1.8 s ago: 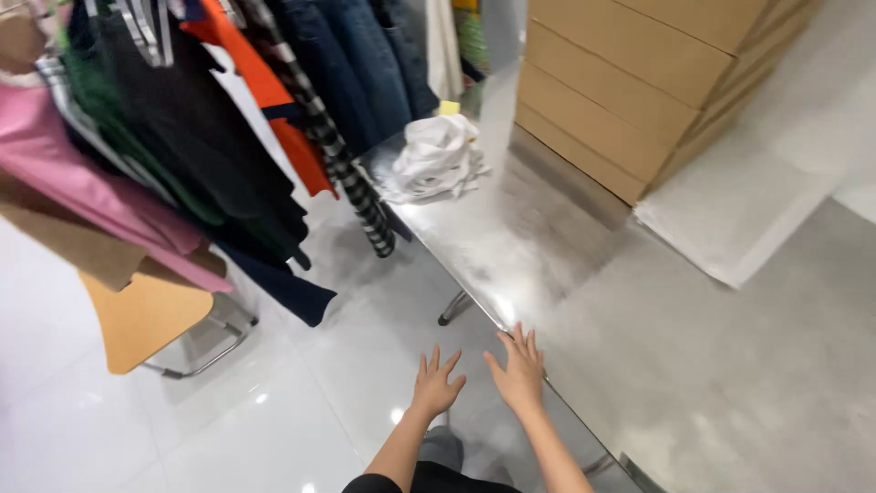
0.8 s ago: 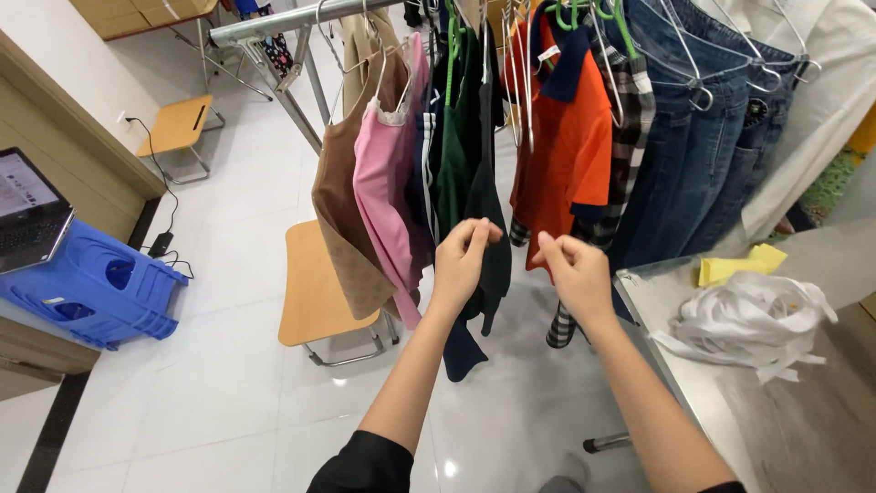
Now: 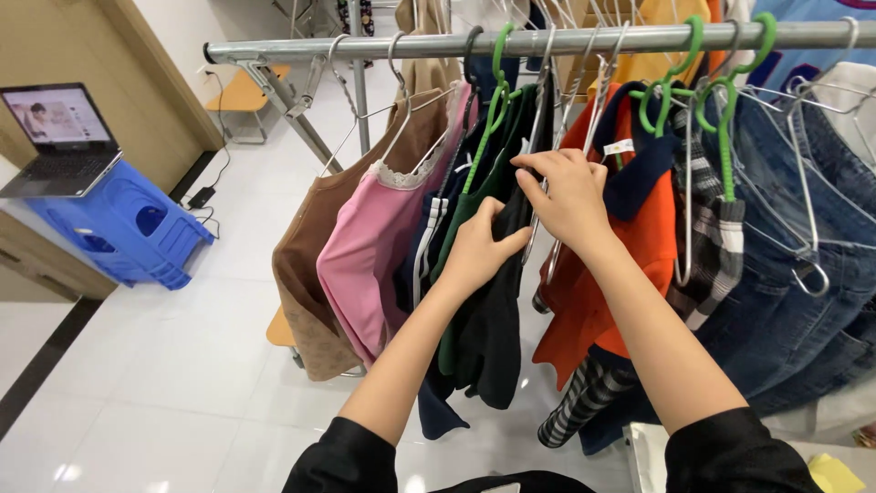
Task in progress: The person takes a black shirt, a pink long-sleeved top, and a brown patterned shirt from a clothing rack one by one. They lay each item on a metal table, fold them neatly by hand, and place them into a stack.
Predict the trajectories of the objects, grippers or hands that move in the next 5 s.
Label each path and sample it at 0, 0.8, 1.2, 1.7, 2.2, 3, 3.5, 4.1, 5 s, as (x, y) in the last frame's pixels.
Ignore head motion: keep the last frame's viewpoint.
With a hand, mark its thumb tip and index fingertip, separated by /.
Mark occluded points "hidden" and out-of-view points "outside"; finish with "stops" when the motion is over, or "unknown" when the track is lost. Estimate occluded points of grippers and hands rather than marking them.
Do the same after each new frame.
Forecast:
black printed T-shirt: (500, 288) (483, 315) (477, 339) (480, 391) outside outside outside outside outside
white wire hanger: (538, 130) (490, 201) (517, 146) (500, 209) (500, 209) (500, 209) hidden hidden hidden
left hand: (528, 232)/(509, 221) (471, 273)/(467, 271) (480, 269)/(482, 272) (479, 331)/(479, 327) outside/(478, 490) outside outside outside unknown
right hand: (521, 171)/(515, 161) (505, 170)/(491, 151) (526, 147)/(506, 117) (550, 256)/(547, 213) outside outside unknown

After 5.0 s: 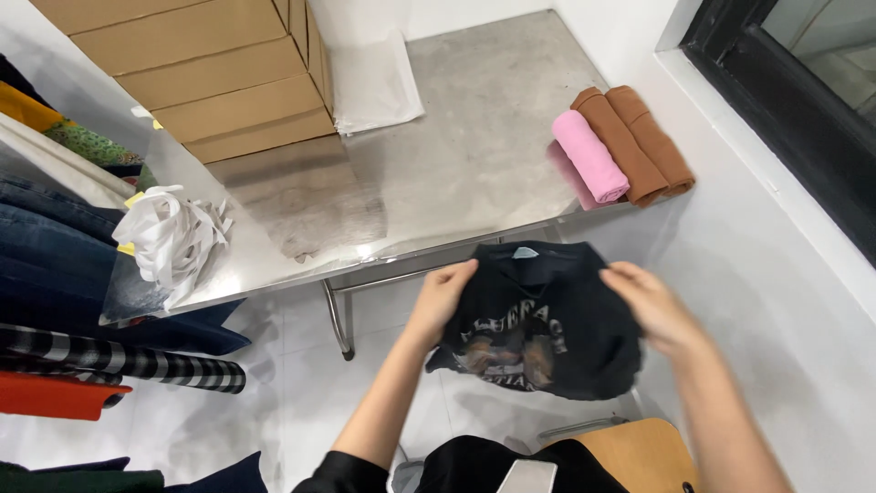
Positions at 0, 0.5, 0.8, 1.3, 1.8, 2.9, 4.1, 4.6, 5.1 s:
black printed T-shirt: (537, 322) (492, 336) (480, 324) (483, 327) (494, 324) (521, 296) (516, 320) (519, 313) (508, 314)
left hand: (481, 263)/(484, 268) (493, 269)/(505, 271) (490, 270)/(498, 262) (514, 296)/(508, 254) (494, 277)/(516, 249) (479, 307)/(477, 295) (479, 346)/(461, 316) (426, 352)/(427, 343) (378, 356)/(379, 350)
right hand: (604, 271)/(598, 272) (496, 282)/(495, 285) (489, 275)/(486, 283) (497, 260)/(491, 270) (485, 259)/(509, 221) (514, 220)/(535, 224) (505, 259)/(534, 263) (533, 244)/(558, 250) (543, 248)/(559, 246)

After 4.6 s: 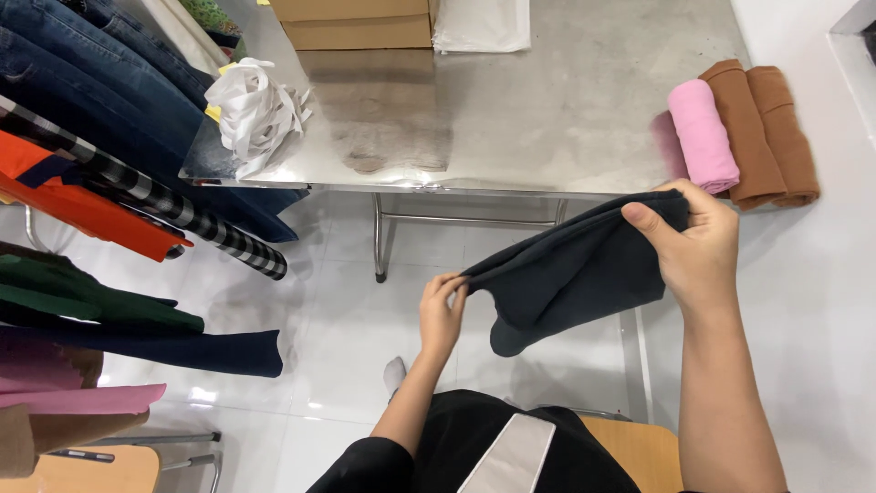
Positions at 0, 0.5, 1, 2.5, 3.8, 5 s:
black printed T-shirt: (575, 274) (563, 272) (580, 271) (562, 254) (529, 32) (566, 77)
left hand: (464, 287)/(467, 279) (419, 276)/(421, 271) (459, 269)/(460, 266) (419, 256)/(422, 251) outside (478, 20)/(470, 25)
right hand: (623, 201)/(648, 216) (628, 212)/(646, 215) (715, 232)/(722, 215) (675, 208)/(678, 196) outside (618, 19)/(624, 21)

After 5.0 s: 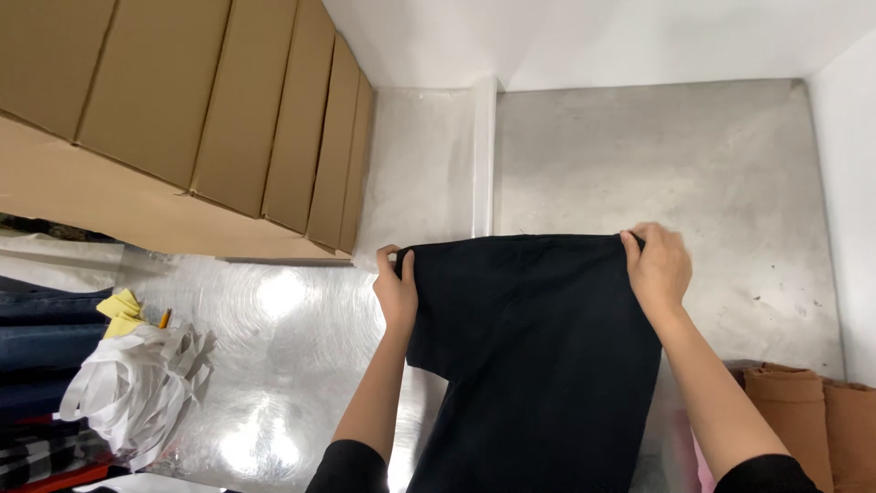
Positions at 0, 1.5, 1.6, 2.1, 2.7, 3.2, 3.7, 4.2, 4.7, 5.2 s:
black printed T-shirt: (534, 356) (542, 415) (533, 411) (537, 411) (562, 371) (555, 390) (548, 393) (545, 414) (547, 420) (540, 428)
left hand: (409, 253)/(400, 253) (472, 429)/(444, 354) (452, 406)/(446, 360) (452, 393)/(459, 397) (558, 247)/(556, 236) (535, 270)/(548, 272) (541, 281)/(552, 258) (538, 307)/(537, 310) (529, 315)/(532, 312) (519, 327)/(530, 306)
right hand: (623, 234)/(634, 236) (526, 339)/(533, 317) (533, 350)/(547, 324) (640, 376)/(665, 354) (681, 274)/(681, 266) (656, 303)/(660, 290) (609, 315)/(620, 285) (623, 332)/(615, 327) (631, 353)/(642, 325) (632, 379)/(649, 356)

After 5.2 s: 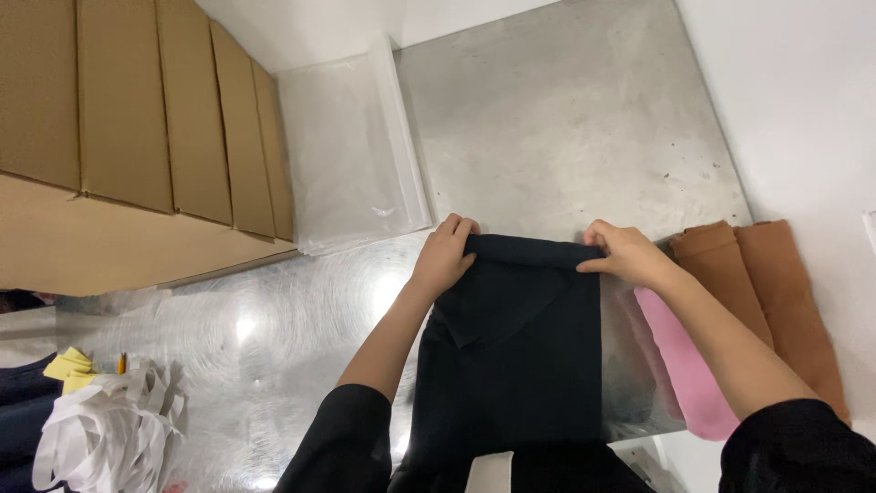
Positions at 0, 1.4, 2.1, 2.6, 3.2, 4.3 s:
black printed T-shirt: (513, 342) (503, 385) (504, 398) (500, 417) (495, 443) (507, 329)
left hand: (471, 258)/(475, 235) (467, 318)/(466, 293) (452, 363)/(460, 351) (446, 372)/(449, 348) (436, 419)/(441, 415) (476, 268)/(469, 240)
right hand: (581, 273)/(591, 248) (508, 315)/(504, 310) (518, 337)/(526, 302) (519, 363)/(515, 336) (517, 416)/(533, 383) (533, 247)/(547, 217)

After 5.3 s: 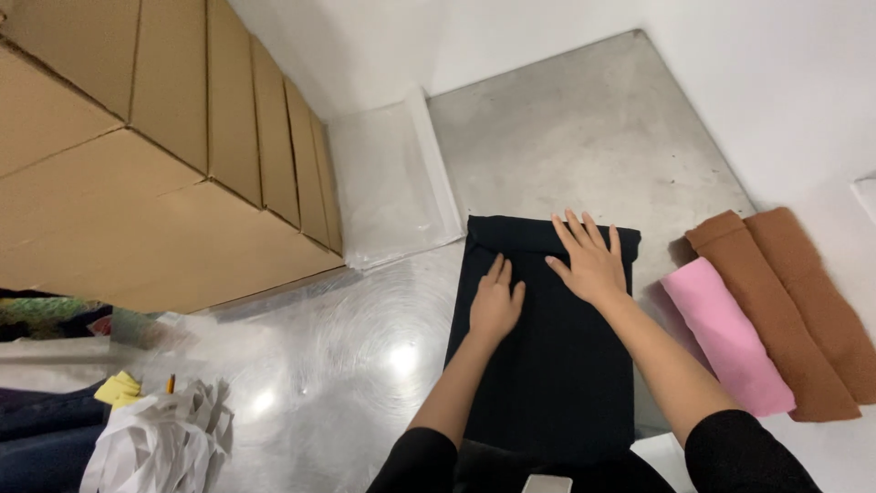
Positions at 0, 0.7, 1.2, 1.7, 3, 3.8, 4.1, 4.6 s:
black printed T-shirt: (545, 329) (541, 338) (538, 334) (538, 333) (532, 360) (532, 352) (530, 355) (529, 366)
left hand: (522, 283)/(507, 260) (492, 243)/(464, 237) (491, 241)/(471, 223) (494, 249)/(505, 221) (495, 298)/(499, 288) (518, 353)/(507, 314) (517, 359)/(503, 315) (504, 361)/(503, 325)
right hand: (548, 259)/(552, 215) (535, 290)/(540, 245) (540, 290)/(539, 249) (536, 290)/(538, 250) (543, 300)/(548, 287) (506, 290)/(512, 259) (504, 292)/(509, 264) (504, 333)/(501, 297)

